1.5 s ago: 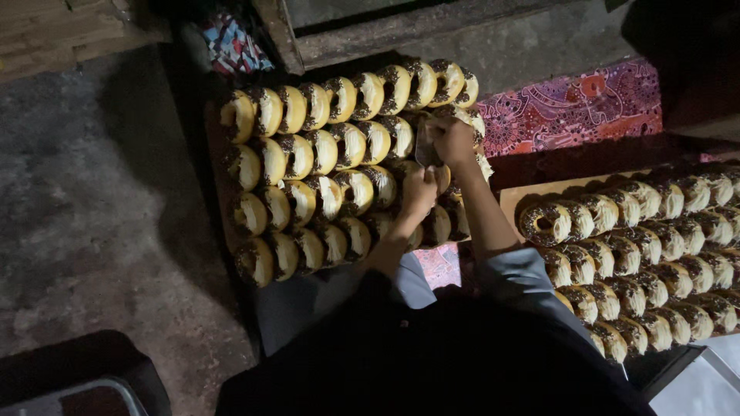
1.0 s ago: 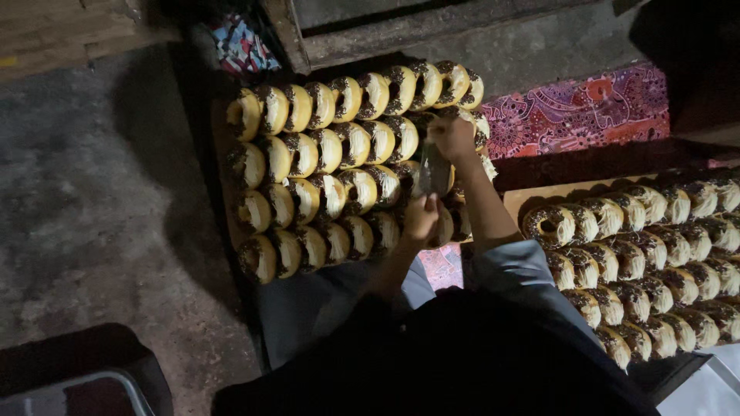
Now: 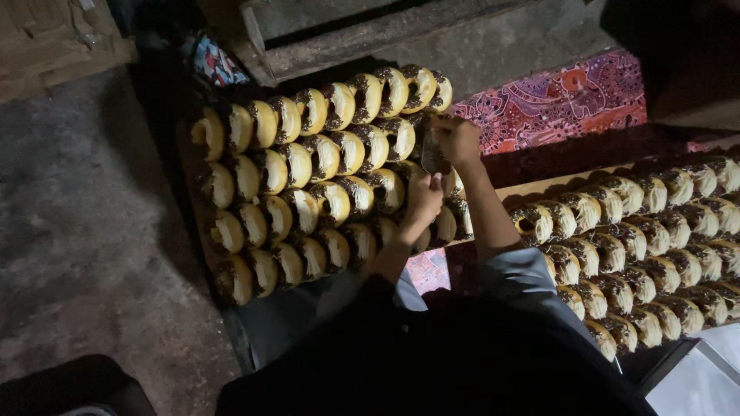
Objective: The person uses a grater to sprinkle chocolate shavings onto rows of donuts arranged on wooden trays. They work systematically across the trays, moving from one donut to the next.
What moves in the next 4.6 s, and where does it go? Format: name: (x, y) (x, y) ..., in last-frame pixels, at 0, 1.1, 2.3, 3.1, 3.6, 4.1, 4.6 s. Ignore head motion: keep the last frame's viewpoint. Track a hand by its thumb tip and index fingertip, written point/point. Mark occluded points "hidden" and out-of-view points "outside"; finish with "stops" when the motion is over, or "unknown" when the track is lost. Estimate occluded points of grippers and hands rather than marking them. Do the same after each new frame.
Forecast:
flat metal hand grater: (434, 151) (464, 133) (471, 227) (276, 259) (223, 183) (268, 188) (392, 191)
small pale piece of cheese or white chocolate: (437, 127) (467, 120) (499, 123) (341, 171) (208, 177) (312, 160) (439, 177)
left hand: (439, 174)/(440, 185) (475, 160)/(475, 156) (467, 261)/(469, 264) (288, 296)/(293, 299) (233, 213)/(247, 222) (272, 218)/(281, 230) (386, 219)/(390, 232)
right hand: (437, 131)/(435, 122) (467, 124)/(468, 116) (509, 122)/(498, 115) (350, 176)/(345, 165) (212, 177)/(207, 170) (321, 166)/(317, 155) (449, 185)/(445, 171)

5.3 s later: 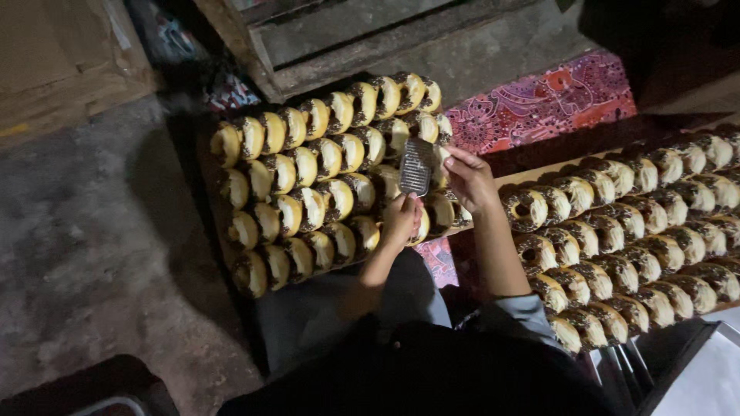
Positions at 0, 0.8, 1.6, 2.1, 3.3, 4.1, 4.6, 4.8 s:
flat metal hand grater: (416, 166) (223, 162) (223, 165) (235, 179) (235, 160) (251, 193) (269, 163) (284, 162)
small pale piece of cheese or white chocolate: (442, 155) (245, 162) (207, 154) (224, 151) (217, 145) (237, 125) (265, 121) (273, 119)
left hand: (413, 195)/(418, 206) (236, 186)/(246, 194) (238, 181)/(246, 192) (252, 200)/(257, 204) (252, 178)/(259, 189) (258, 220)/(261, 223) (277, 191)/(286, 199) (291, 189)/(297, 197)
right hand: (449, 160)/(447, 148) (248, 165)/(245, 155) (209, 151)/(202, 148) (226, 152)/(223, 147) (222, 144)/(215, 141) (240, 123)/(238, 120) (271, 119)/(269, 114) (277, 118)/(274, 113)

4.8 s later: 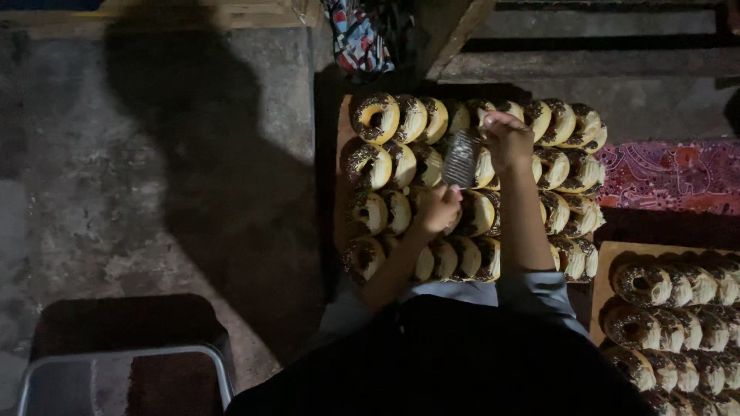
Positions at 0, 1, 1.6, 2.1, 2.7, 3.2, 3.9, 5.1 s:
flat metal hand grater: (460, 161) (434, 161) (437, 160) (430, 151) (419, 192) (477, 206) (614, 159) (619, 147)
small pale piece of cheese or white chocolate: (484, 118) (436, 125) (449, 126) (436, 129) (454, 120) (535, 147) (646, 154) (624, 145)
left hand: (457, 191)/(457, 199) (439, 184)/(438, 196) (436, 190)/(438, 198) (437, 179)/(439, 189) (410, 224)/(412, 232) (467, 239)/(463, 244) (602, 184)/(593, 196) (611, 167)/(600, 176)
right hand: (489, 119)/(490, 113) (436, 123)/(434, 118) (455, 124)/(453, 122) (437, 133)/(433, 128) (461, 119)/(457, 116) (549, 156)/(547, 144) (653, 162)/(654, 155) (628, 145)/(631, 140)

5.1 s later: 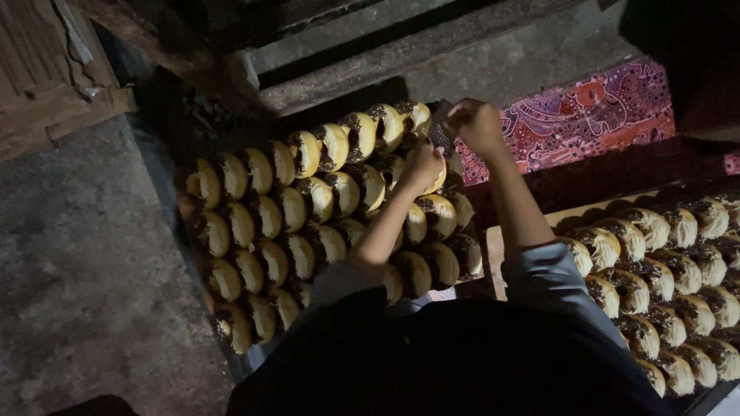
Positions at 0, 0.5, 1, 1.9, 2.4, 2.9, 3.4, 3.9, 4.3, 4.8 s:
flat metal hand grater: (442, 127) (440, 125) (440, 126) (440, 125) (440, 133) (440, 134) (438, 154) (401, 206) (437, 143) (441, 127)
small pale piece of cheese or white chocolate: (447, 122) (448, 119) (448, 121) (449, 116) stops
left hand: (441, 151)/(438, 160) (441, 152)/(439, 160) (443, 149)/(439, 162) (440, 150)/(438, 160) (440, 153)/(436, 165) (440, 155)/(437, 165) (429, 183)/(431, 192) (398, 236)/(400, 248) (430, 170)/(428, 184) (439, 151)/(434, 163)
right hand: (451, 121)/(452, 116) (448, 120)/(451, 115) (454, 122)/(451, 118) (448, 119)/(450, 115) (449, 116)/(450, 112) (448, 115)/(450, 111) (446, 111)/(451, 108) (459, 106)/(466, 104) (457, 113)/(465, 110) (449, 112)/(453, 108)

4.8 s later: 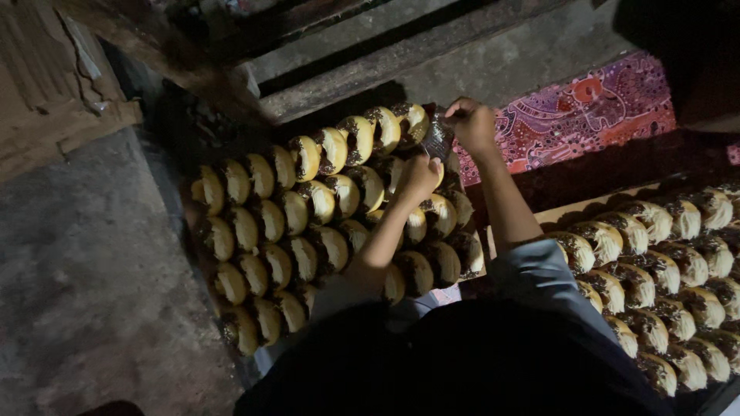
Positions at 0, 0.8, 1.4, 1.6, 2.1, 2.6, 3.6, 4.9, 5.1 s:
flat metal hand grater: (438, 135) (433, 130) (432, 130) (421, 127) (304, 109) (135, 356) hidden (271, 371) (263, 371)
left hand: (437, 159)/(432, 170) (432, 156)/(431, 166) (426, 159)/(424, 169) (414, 157)/(416, 170) (310, 158)/(316, 154) (192, 372)/(200, 365) (316, 389)/(320, 393) (297, 386)/(299, 382) (292, 390)/(295, 384)
right hand: (445, 120)/(448, 116) (448, 121)/(449, 115) (449, 115)/(447, 110) (454, 119)/(449, 114) (485, 126)/(487, 126) (500, 272)/(494, 271) (498, 359)/(503, 350) (479, 361)/(489, 345) (485, 365)/(497, 350)

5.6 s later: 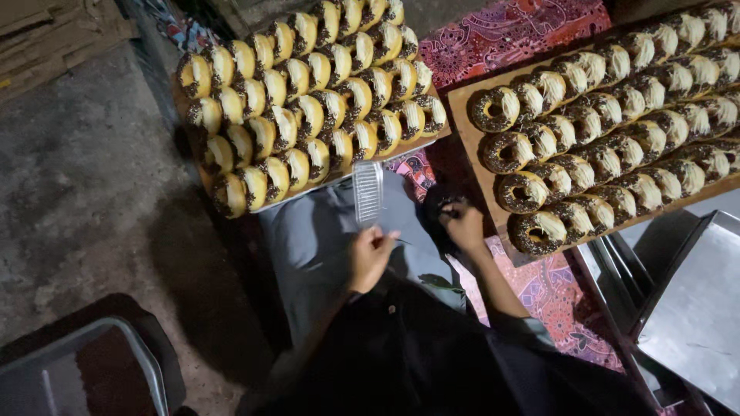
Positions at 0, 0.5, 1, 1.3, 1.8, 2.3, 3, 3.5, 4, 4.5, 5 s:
flat metal hand grater: (368, 192) (408, 147) (340, 177) (349, 178) (318, 211) (298, 187) (384, 149) (343, 164) (354, 174) (360, 158) (376, 171)
black plastic bag: (443, 214) (446, 211) (418, 238) (404, 217) (411, 220) (420, 218) (462, 205) (435, 220) (424, 236) (453, 260) (566, 318)
large pale block of cheese or white chocolate: hidden hidden hidden hidden (397, 236) (470, 231) (507, 214) (508, 229) (500, 255) (540, 291) (634, 384)
left hand: (392, 237)/(379, 242) (429, 214)/(414, 199) (370, 230)/(365, 232) (379, 233)/(374, 233) (370, 250)/(365, 250) (353, 228)/(352, 225) (400, 197)/(394, 190) (369, 203)/(362, 195) (365, 208)/(359, 215) (392, 215)/(381, 204) (404, 216)/(387, 220)
right hand: (444, 218)/(447, 211) (464, 199)/(453, 160) (466, 226)/(460, 189) (399, 230)/(398, 223) (411, 244)/(416, 235) (464, 229)/(456, 217) (505, 227)/(506, 206) (534, 221)/(521, 214) (505, 242)/(489, 239) (551, 287)/(541, 271) (649, 369)/(643, 349)

